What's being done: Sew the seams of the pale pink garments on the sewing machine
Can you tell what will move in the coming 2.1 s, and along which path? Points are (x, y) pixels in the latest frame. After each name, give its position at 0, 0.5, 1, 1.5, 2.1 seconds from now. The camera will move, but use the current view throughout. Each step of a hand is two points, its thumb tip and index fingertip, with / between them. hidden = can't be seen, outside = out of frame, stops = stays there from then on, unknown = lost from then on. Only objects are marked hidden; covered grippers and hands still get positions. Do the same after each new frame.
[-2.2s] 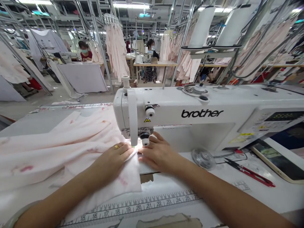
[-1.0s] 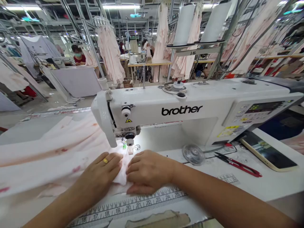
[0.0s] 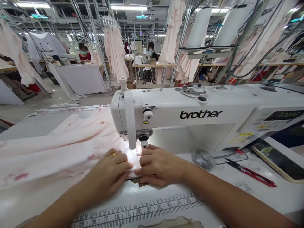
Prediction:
pale pink printed garment: (67, 149) (68, 151) (73, 151) (67, 149) (63, 149)
left hand: (127, 167)/(132, 173) (131, 172)/(135, 178) (129, 169)/(137, 168) (123, 161)/(134, 154) (121, 161)/(133, 153)
right hand: (140, 184)/(138, 176) (140, 185)/(140, 177) (140, 174)/(141, 168) (138, 166)/(136, 154) (139, 161)/(137, 155)

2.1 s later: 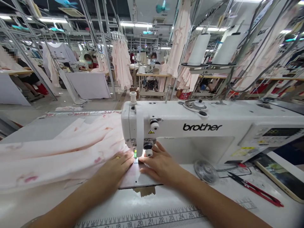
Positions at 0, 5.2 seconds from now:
left hand: (123, 168)/(136, 160) (84, 159)/(98, 159)
right hand: (141, 169)/(140, 162) outside/(112, 227)

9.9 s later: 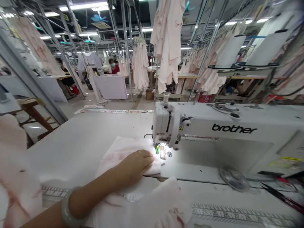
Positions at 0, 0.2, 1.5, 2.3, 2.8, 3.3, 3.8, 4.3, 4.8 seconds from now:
pale pink ruffled fabric piece: (131, 187) (132, 182) (142, 173) (138, 174) (136, 172) (134, 173) (123, 165) (122, 161) (123, 162)
left hand: (151, 163)/(157, 165) (148, 166)/(158, 163) (149, 158)/(161, 161) (150, 155)/(161, 156) (147, 153)/(159, 152) (147, 150)/(157, 150) (141, 142)/(145, 140) (150, 161)/(159, 155) (149, 167)/(161, 165)

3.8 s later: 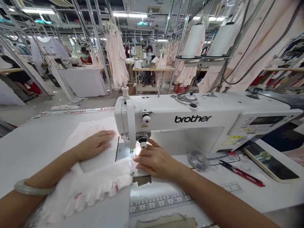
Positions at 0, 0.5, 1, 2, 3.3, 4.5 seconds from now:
pale pink ruffled fabric piece: (85, 177) (83, 174) (84, 175) (91, 162) (92, 157) (98, 192)
left hand: (111, 144)/(117, 141) (122, 164)/(131, 156) (119, 171)/(133, 165) (122, 159)/(133, 155) (119, 156)/(133, 151) (98, 224)/(103, 211)
right hand: (137, 167)/(135, 162) (134, 172)/(129, 166) (134, 169)/(131, 164) (138, 166)/(135, 161) (137, 164)/(138, 157) (128, 194)/(122, 179)

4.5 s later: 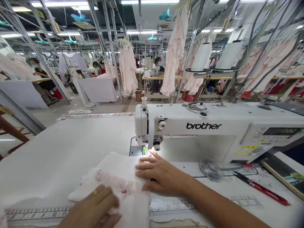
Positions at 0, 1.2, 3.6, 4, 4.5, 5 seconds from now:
pale pink ruffled fabric piece: (116, 187) (119, 187) (125, 187) (125, 187) (125, 187) hidden
pale pink fleece garment: hidden outside (24, 207) (44, 187) (60, 187) (76, 189)
left hand: (117, 215)/(120, 206) (141, 177)/(144, 158) (104, 145)/(102, 148) (99, 114)/(96, 117) (98, 101)/(92, 103) (108, 147)/(109, 144)
right hand: (142, 191)/(137, 177) (148, 171)/(142, 165) unknown

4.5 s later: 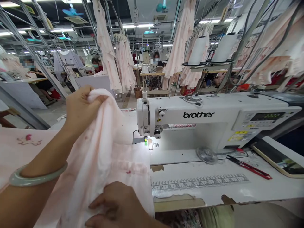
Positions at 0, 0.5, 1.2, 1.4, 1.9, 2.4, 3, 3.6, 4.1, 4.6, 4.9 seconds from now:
pale pink fleece garment: (76, 171) (90, 172) (101, 158) (105, 155) (109, 150) (107, 149) (108, 151) (107, 151) (109, 152) (112, 152) (109, 154)
left hand: (104, 95)/(98, 98) (113, 139)/(114, 136) (138, 142)/(136, 144) (141, 140)/(137, 144) (142, 150)/(139, 154) (141, 148)/(141, 149) (141, 146)/(142, 149) (139, 143)/(140, 147) (138, 144)/(141, 148) (146, 170)/(150, 158) (135, 161)/(139, 163)
right hand: outside/(88, 210) (147, 208)/(140, 185) (149, 158)/(148, 160) (150, 158)/(151, 158) (151, 162)/(153, 165) (150, 159)/(147, 156) (150, 158)/(149, 155) (151, 153)/(151, 152) (151, 153)/(151, 151) (154, 162)/(159, 157) (154, 197)/(152, 192)

